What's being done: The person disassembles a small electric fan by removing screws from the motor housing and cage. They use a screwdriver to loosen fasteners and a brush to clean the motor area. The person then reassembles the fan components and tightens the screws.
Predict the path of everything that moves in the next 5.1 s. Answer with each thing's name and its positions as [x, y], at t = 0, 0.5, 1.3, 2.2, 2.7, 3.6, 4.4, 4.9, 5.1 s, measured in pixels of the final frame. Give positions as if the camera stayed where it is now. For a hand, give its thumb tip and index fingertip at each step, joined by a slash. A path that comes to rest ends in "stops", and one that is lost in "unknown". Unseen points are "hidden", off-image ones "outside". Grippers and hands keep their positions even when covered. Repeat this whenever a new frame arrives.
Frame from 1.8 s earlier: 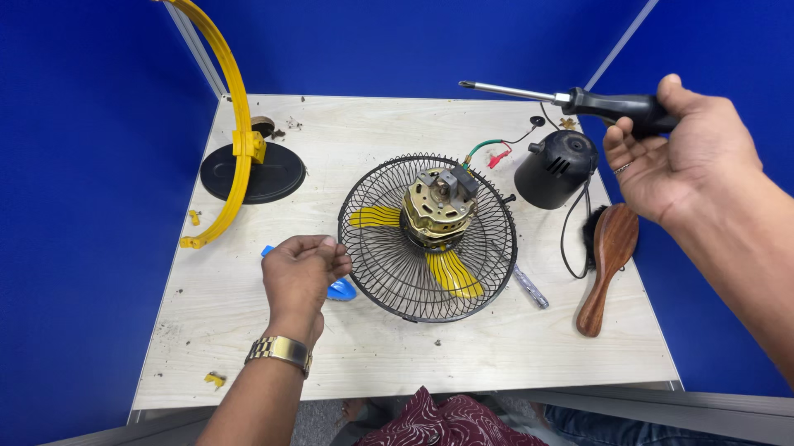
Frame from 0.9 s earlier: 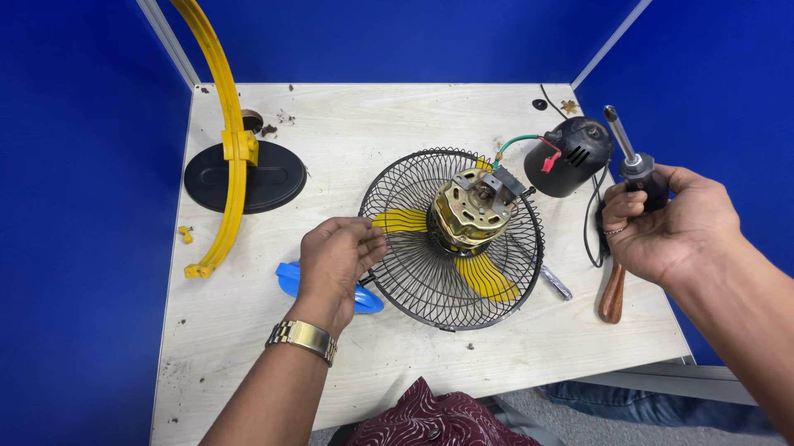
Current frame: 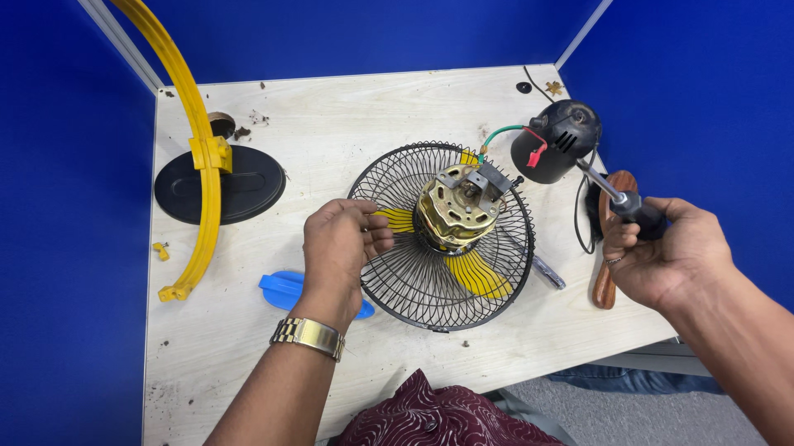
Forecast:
black-handled screwdriver: [624, 203] [609, 218] [597, 211] [617, 143] [608, 131] [600, 129] [547, 128] [530, 150] [543, 149]
left hand: [359, 218]/[377, 207] [488, 255]/[457, 156] [467, 255]/[437, 178] [507, 228]/[431, 159] [490, 223]/[417, 166] [491, 224]/[420, 161] [491, 226]/[431, 175] [486, 227]/[438, 186] [482, 226]/[437, 188]
right hand: [652, 203]/[629, 208] [637, 216]/[624, 222] [629, 202]/[622, 213] [706, 82]/[727, 71] [642, 82]/[684, 57] [617, 79]/[665, 42] [567, 100]/[578, 92] [566, 140]/[598, 110] [558, 151]/[571, 135]

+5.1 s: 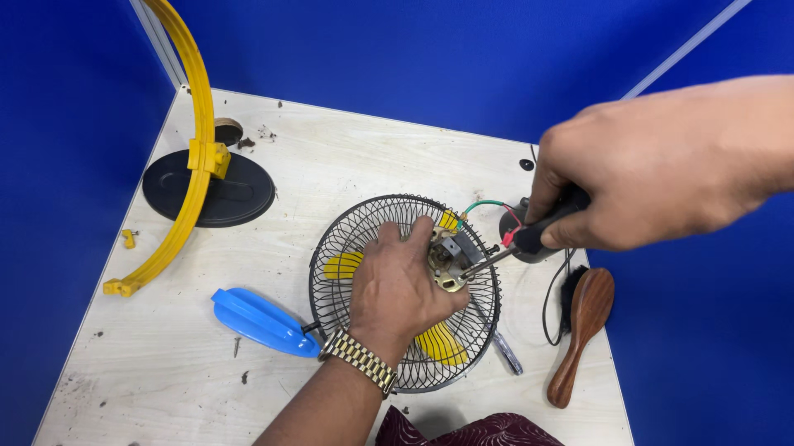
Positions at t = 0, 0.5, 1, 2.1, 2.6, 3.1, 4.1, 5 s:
black-handled screwdriver: [531, 238] [531, 235] [497, 247] [502, 229] [531, 224] [532, 233] [551, 230] [547, 239]
fan motor with black wire cage and yellow blades: [413, 285] [411, 278] [404, 280] [404, 277] [403, 280] [398, 270] [402, 278] [398, 270]
left hand: [461, 292]/[427, 244] [459, 287]/[422, 236] [452, 290]/[419, 242] [456, 288]/[418, 228] stops
right hand: [544, 245]/[559, 232] [558, 240]/[565, 243] [557, 260]/[548, 229] [558, 224]/[548, 193] [544, 212]/[606, 219] [560, 237]/[598, 229] [575, 227]/[619, 233] [578, 248]/[566, 216]

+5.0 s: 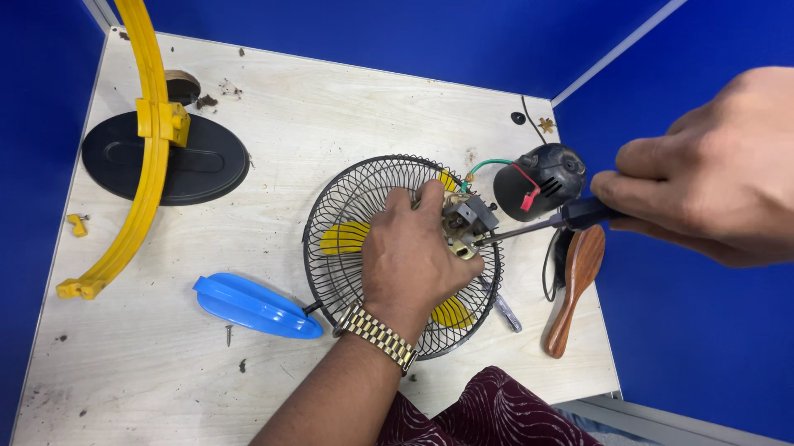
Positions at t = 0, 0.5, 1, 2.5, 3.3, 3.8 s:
black-handled screwdriver: [581, 214] [581, 218] [589, 199] [581, 220] [602, 251] [596, 219]
right hand: [618, 226]/[599, 189] [662, 205]/[604, 185] [626, 192]/[655, 183] [626, 236]/[625, 200] [613, 279]/[659, 273] [609, 243]/[629, 221]

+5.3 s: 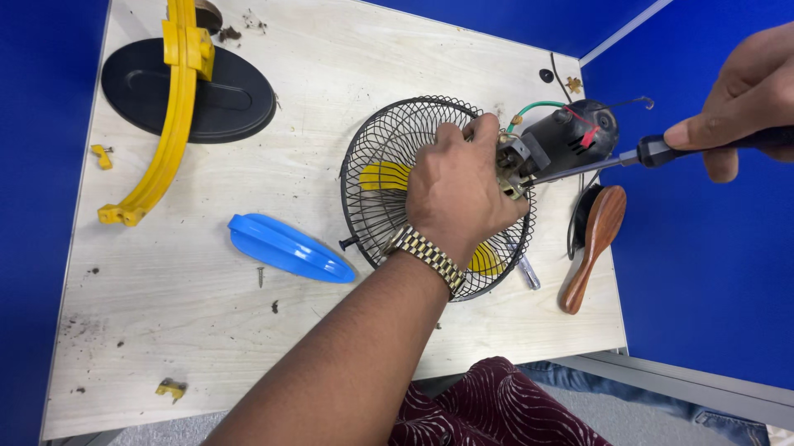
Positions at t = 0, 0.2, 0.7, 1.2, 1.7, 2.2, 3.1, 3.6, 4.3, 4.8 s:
black-handled screwdriver: [655, 151] [651, 155] [642, 152] [634, 151] [598, 270] [534, 226] [529, 233] stops
small clear-handled screwdriver: [525, 266] [525, 266] [525, 266] [525, 266] [525, 266] [525, 266] [585, 235] [614, 199] [606, 194] [604, 191]
fan motor with black wire cage and yellow blades: [449, 192] [449, 190] [442, 178] [457, 188] [486, 195] [499, 200] [498, 202] [472, 194] stops
left hand: [522, 210]/[483, 140] [519, 208]/[484, 139] [517, 196]/[483, 130] [524, 202]/[481, 137] [551, 213]/[463, 128] [517, 184]/[460, 182] [521, 181]/[498, 174] [529, 209]/[460, 135] [524, 207]/[467, 127] [531, 212]/[473, 129]
right hand: [675, 150]/[727, 162] [671, 166]/[711, 157] [685, 171]/[724, 148] [687, 154]/[670, 117] [603, 293]/[613, 306] [533, 248]/[546, 250] [592, 251]/[584, 247] [603, 204]/[606, 192] [596, 201]/[594, 185] [600, 202]/[599, 186]

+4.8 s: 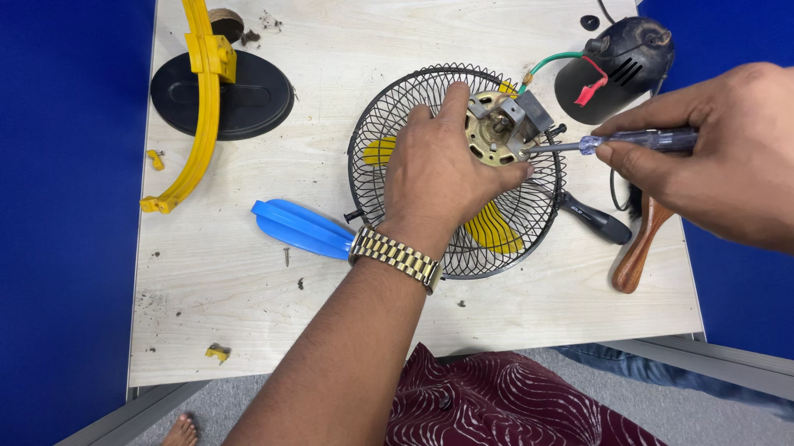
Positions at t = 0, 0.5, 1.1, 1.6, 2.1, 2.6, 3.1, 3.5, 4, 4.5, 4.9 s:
small clear-handled screwdriver: [610, 144] [571, 138] [551, 151] [554, 132] [533, 152] [555, 146] [576, 140] [612, 192] [569, 252] [564, 261] [564, 261]
wooden brush with black bristles: [650, 225] [650, 225] [650, 225] [650, 225] [650, 225] [650, 225] [650, 225] [650, 225] [650, 225] [650, 225] [658, 202]
fan motor with black wire cage and yellow blades: [464, 164] [458, 174] [449, 175] [447, 174] [442, 173] [443, 172] [446, 170] [454, 172] [478, 168] [487, 171] [487, 171]
left hand: [532, 178]/[465, 100] [525, 195]/[468, 101] [518, 202]/[475, 98] [512, 195]/[474, 101] [514, 196]/[474, 99] [516, 194]/[473, 106] [512, 192]/[471, 95] [534, 190]/[460, 82] [441, 84]/[441, 91] [462, 112]/[450, 97] [453, 114]/[443, 107]
right hand: [614, 158]/[617, 142] [579, 130]/[618, 131] [572, 155]/[606, 149] [579, 145]/[592, 119] [555, 135]/[598, 143] [591, 150]/[623, 128] [586, 153]/[625, 149] [618, 201]/[618, 210] [549, 257]/[569, 254] [552, 252]/[570, 251] [625, 218]/[681, 180]

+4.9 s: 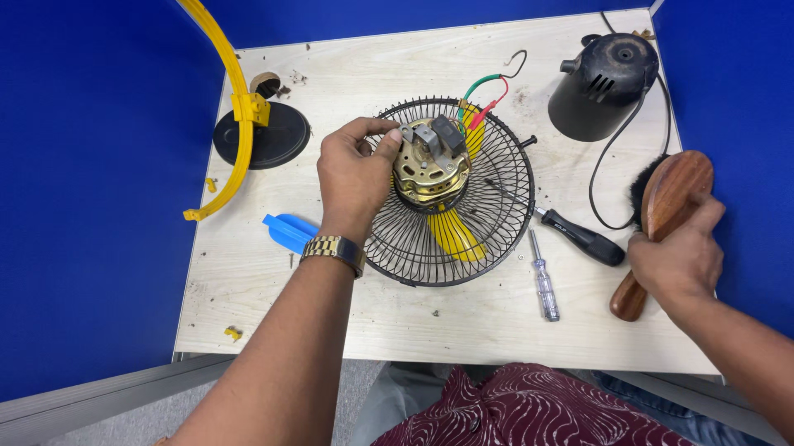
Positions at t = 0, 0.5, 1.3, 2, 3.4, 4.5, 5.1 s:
wooden brush with black bristles: [665, 217] [644, 110] [520, 122] [523, 217] [492, 206] [518, 209] [477, 151]
fan motor with black wire cage and yellow blades: [438, 185] [427, 184] [426, 183] [428, 182] [438, 173] [442, 167] [435, 160]
left hand: [399, 137]/[395, 131] [418, 146]/[411, 107] [425, 145]/[422, 118] [421, 150]/[403, 138] [438, 191]/[458, 108] [445, 184]/[453, 108] [444, 179]/[449, 101]
right hand: [637, 236]/[706, 192] [640, 182]/[706, 92] [532, 186]/[557, 140] [533, 278]/[565, 221] [514, 270]/[512, 203] [532, 271]/[533, 198] [512, 222]/[497, 157]

